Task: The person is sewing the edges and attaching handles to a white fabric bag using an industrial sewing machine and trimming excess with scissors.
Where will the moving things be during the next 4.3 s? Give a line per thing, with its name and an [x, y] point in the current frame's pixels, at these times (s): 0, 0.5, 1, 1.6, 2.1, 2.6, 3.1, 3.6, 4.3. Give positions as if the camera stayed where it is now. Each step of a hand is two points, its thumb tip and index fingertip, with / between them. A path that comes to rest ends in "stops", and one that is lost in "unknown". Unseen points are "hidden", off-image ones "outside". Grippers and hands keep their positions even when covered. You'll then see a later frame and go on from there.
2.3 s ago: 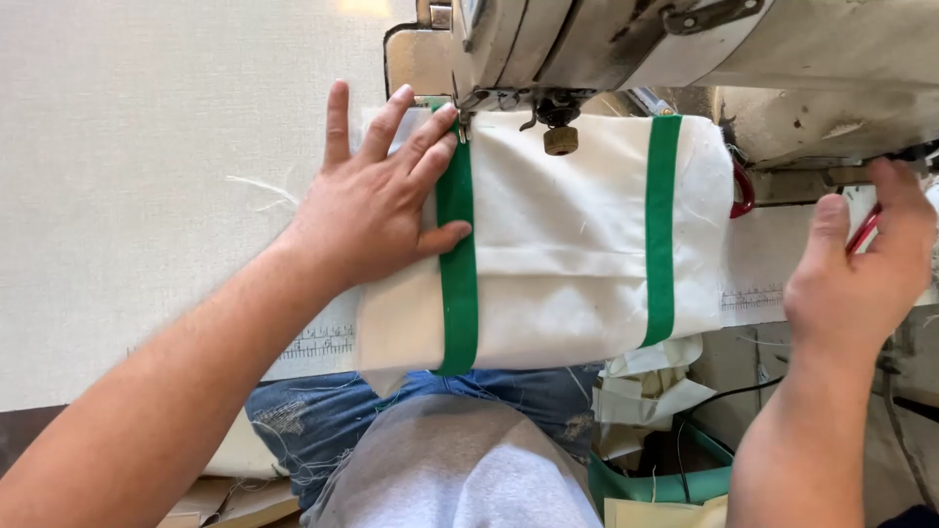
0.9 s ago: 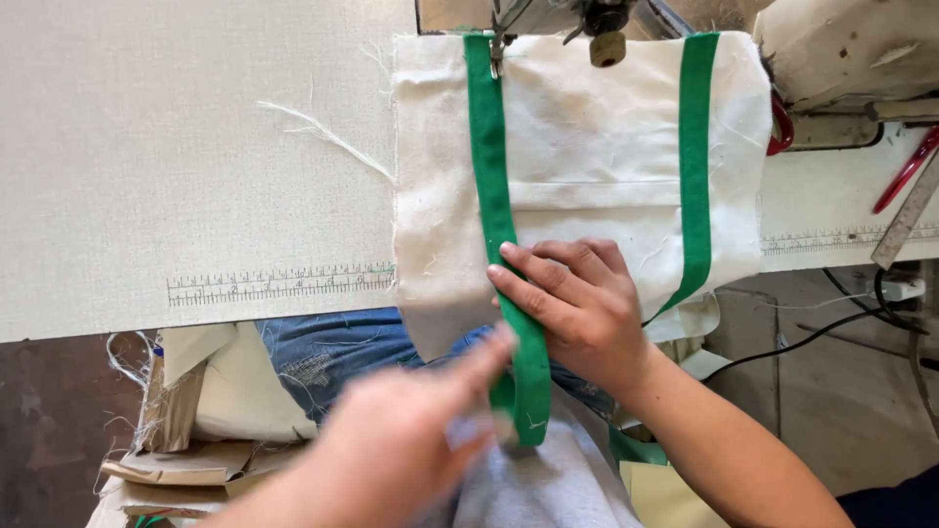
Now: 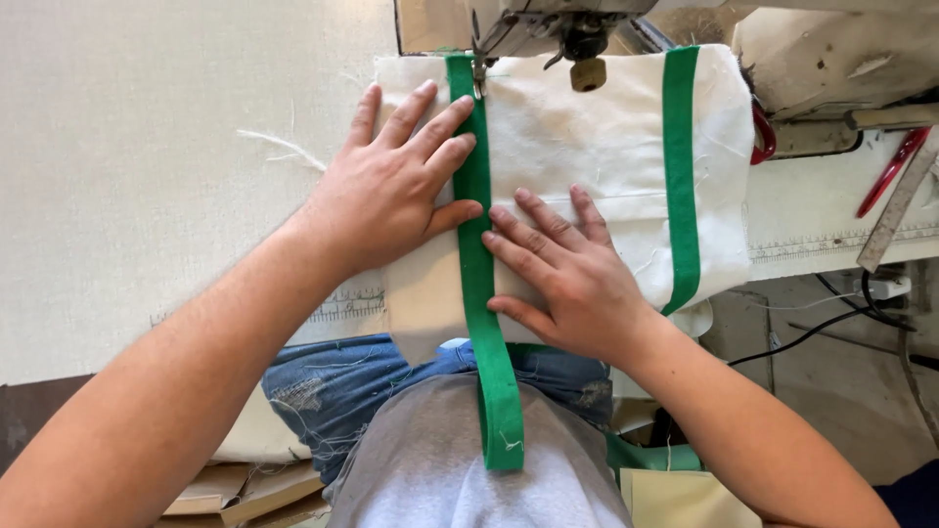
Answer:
white fabric bag panel with green handle: [572, 227] [574, 193] [571, 154] [579, 159] [583, 163] [581, 159] [576, 127] [568, 103] [572, 99]
left hand: [482, 208]/[469, 139] [480, 177]/[470, 102] [485, 147]/[465, 52] [461, 349]/[463, 303] [495, 216]/[493, 161] [488, 253]/[478, 161] [488, 217]/[470, 126] [440, 442]/[480, 309] [491, 255]/[476, 170]
right hand: [488, 301]/[484, 234] [490, 271]/[482, 199] [495, 230]/[486, 160] [496, 378]/[492, 384] [490, 391]/[482, 396] [503, 328]/[499, 264] [500, 293]/[488, 218] [536, 296]/[525, 256] [514, 342]/[498, 290]

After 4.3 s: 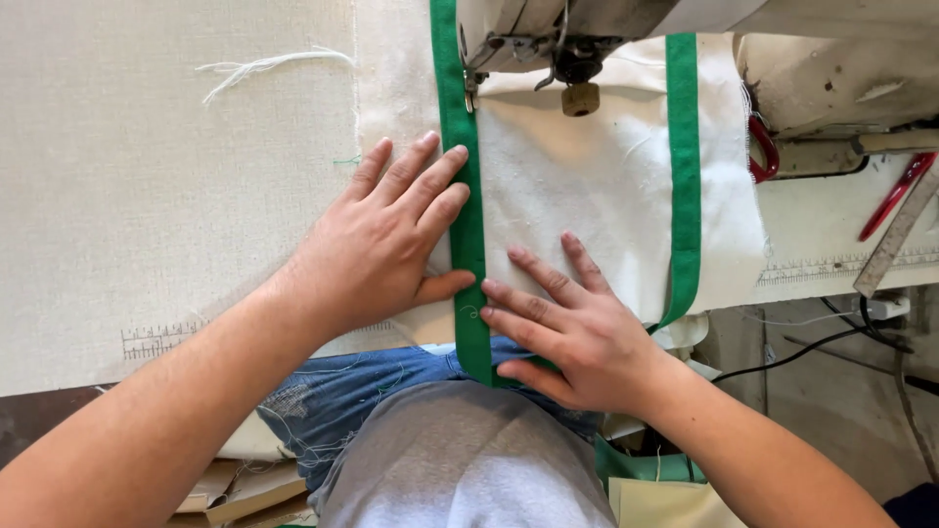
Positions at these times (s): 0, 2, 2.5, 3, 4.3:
white fabric bag panel with green handle: [565, 117] [546, 26] [534, 13] [526, 14] outside
left hand: [477, 277]/[464, 187] [468, 118]/[464, 11] [464, 116]/[460, 9] [443, 17]/outside outside

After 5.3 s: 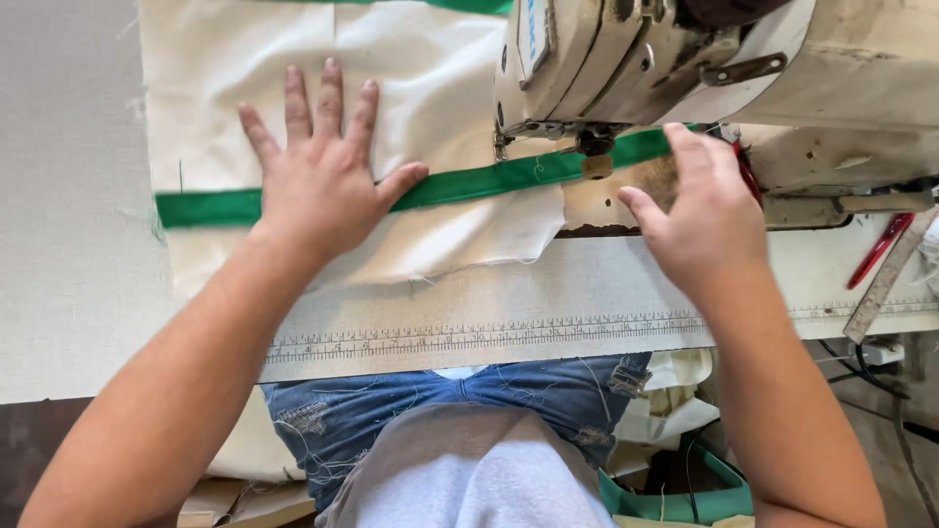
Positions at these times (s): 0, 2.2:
white fabric bag panel with green handle: [352, 110] [361, 78]
left hand: [423, 156]/[367, 74] [471, 200]/[488, 164]
right hand: [625, 192]/[669, 129] [937, 217]/[934, 184]

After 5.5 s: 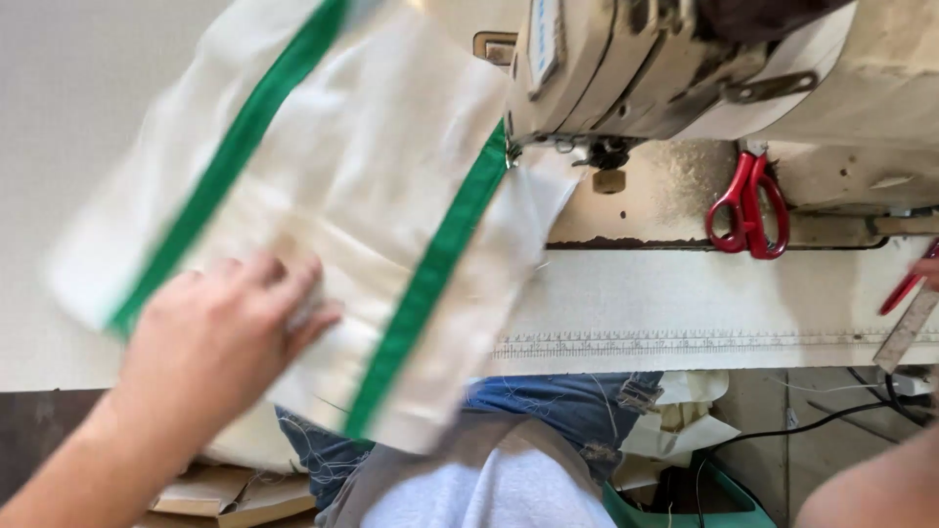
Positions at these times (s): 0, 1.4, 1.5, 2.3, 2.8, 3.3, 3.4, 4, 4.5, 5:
white fabric bag panel with green handle: [326, 213] [379, 286] [379, 289] [375, 225] [383, 231] [384, 186] [385, 173] [383, 183] [358, 180] [363, 170]
left hand: [337, 306]/[305, 265] [515, 264]/[500, 180] [514, 265]/[500, 181] [511, 255]/[501, 162] [501, 375]/[504, 280] [508, 331]/[508, 231] [510, 318]/[509, 218] [495, 63]/[502, 13] [351, 226]/[313, 134] [491, 302]/[485, 208]
right hand: [906, 264]/[870, 261] [698, 221]/[703, 187] [805, 206]/[794, 196] [679, 303]/[687, 276] [532, 405]/[512, 354] [533, 356]/[516, 304] [533, 344]/[518, 289] [532, 330]/[514, 280] [520, 363]/[500, 305] [526, 378]/[503, 333]

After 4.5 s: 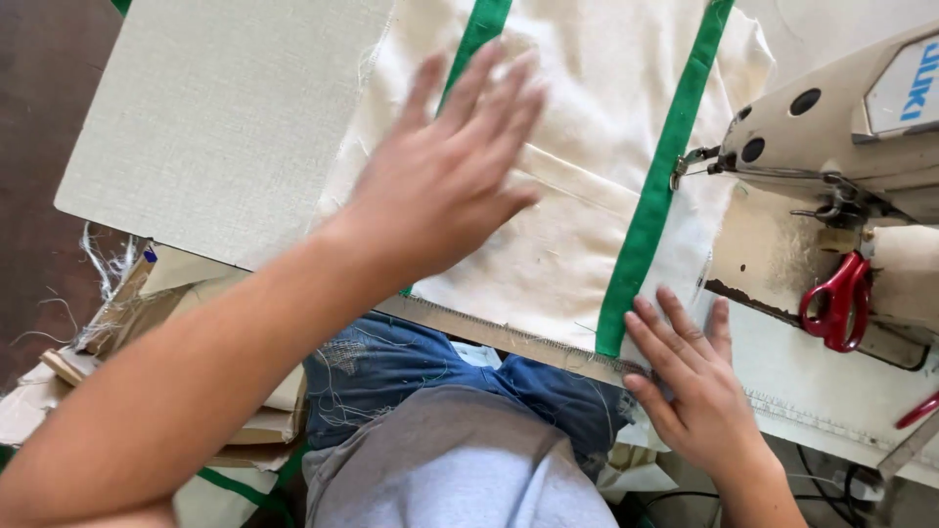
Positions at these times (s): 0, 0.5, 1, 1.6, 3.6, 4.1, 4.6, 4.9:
white fabric bag panel with green handle: [558, 147] [571, 139] [587, 132] [601, 83] outside outside outside [335, 132]
left hand: [550, 190]/[549, 85] [636, 310]/[664, 220] [633, 340]/[655, 237] [650, 288]/[670, 186] [713, 98]/[736, 25] [694, 136]/[712, 19] outside [459, 108]/outside
right hand: [627, 375]/[629, 315] [637, 392]/[629, 342] [647, 402]/[637, 346] [655, 351]/[650, 297] unknown

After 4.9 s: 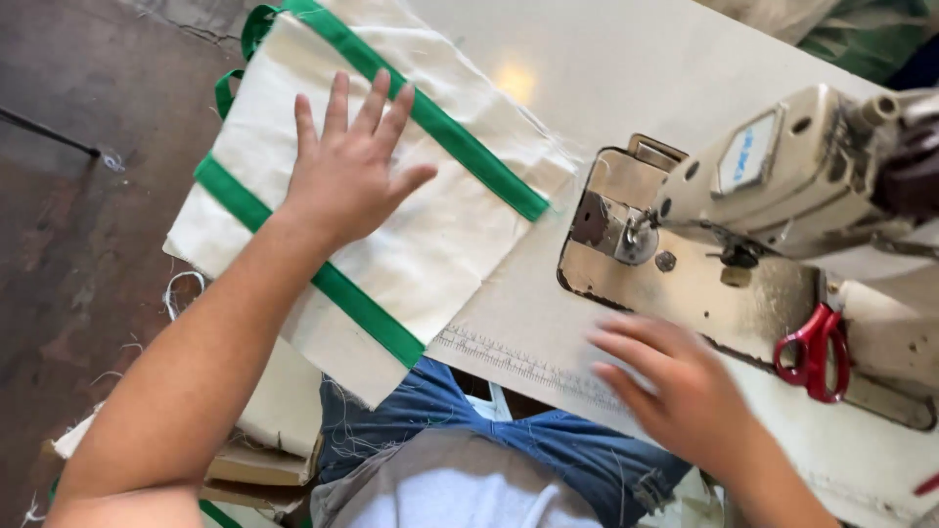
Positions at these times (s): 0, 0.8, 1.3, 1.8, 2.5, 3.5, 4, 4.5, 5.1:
white fabric bag panel with green handle: [359, 191] [338, 242] [339, 241] [342, 230] [292, 185] [250, 185] [232, 136] outside [479, 184]
red-handled scissors: [819, 337] [816, 328] [574, 414] [521, 341] [723, 392] [826, 346] stops
left hand: [446, 173]/[417, 98] [491, 260]/[471, 185] [489, 296]/[484, 228] [493, 301]/[481, 229] [393, 212]/[405, 172] [215, 310]/[215, 275] unknown
right hand: [599, 371]/[592, 334] [794, 359]/[826, 350] [567, 443]/[569, 470] [497, 368]/[510, 398] [695, 408]/[696, 431] [719, 421]/[751, 370] [412, 403]/[373, 110] [653, 125]/[621, 57] [533, 363]/[548, 302]

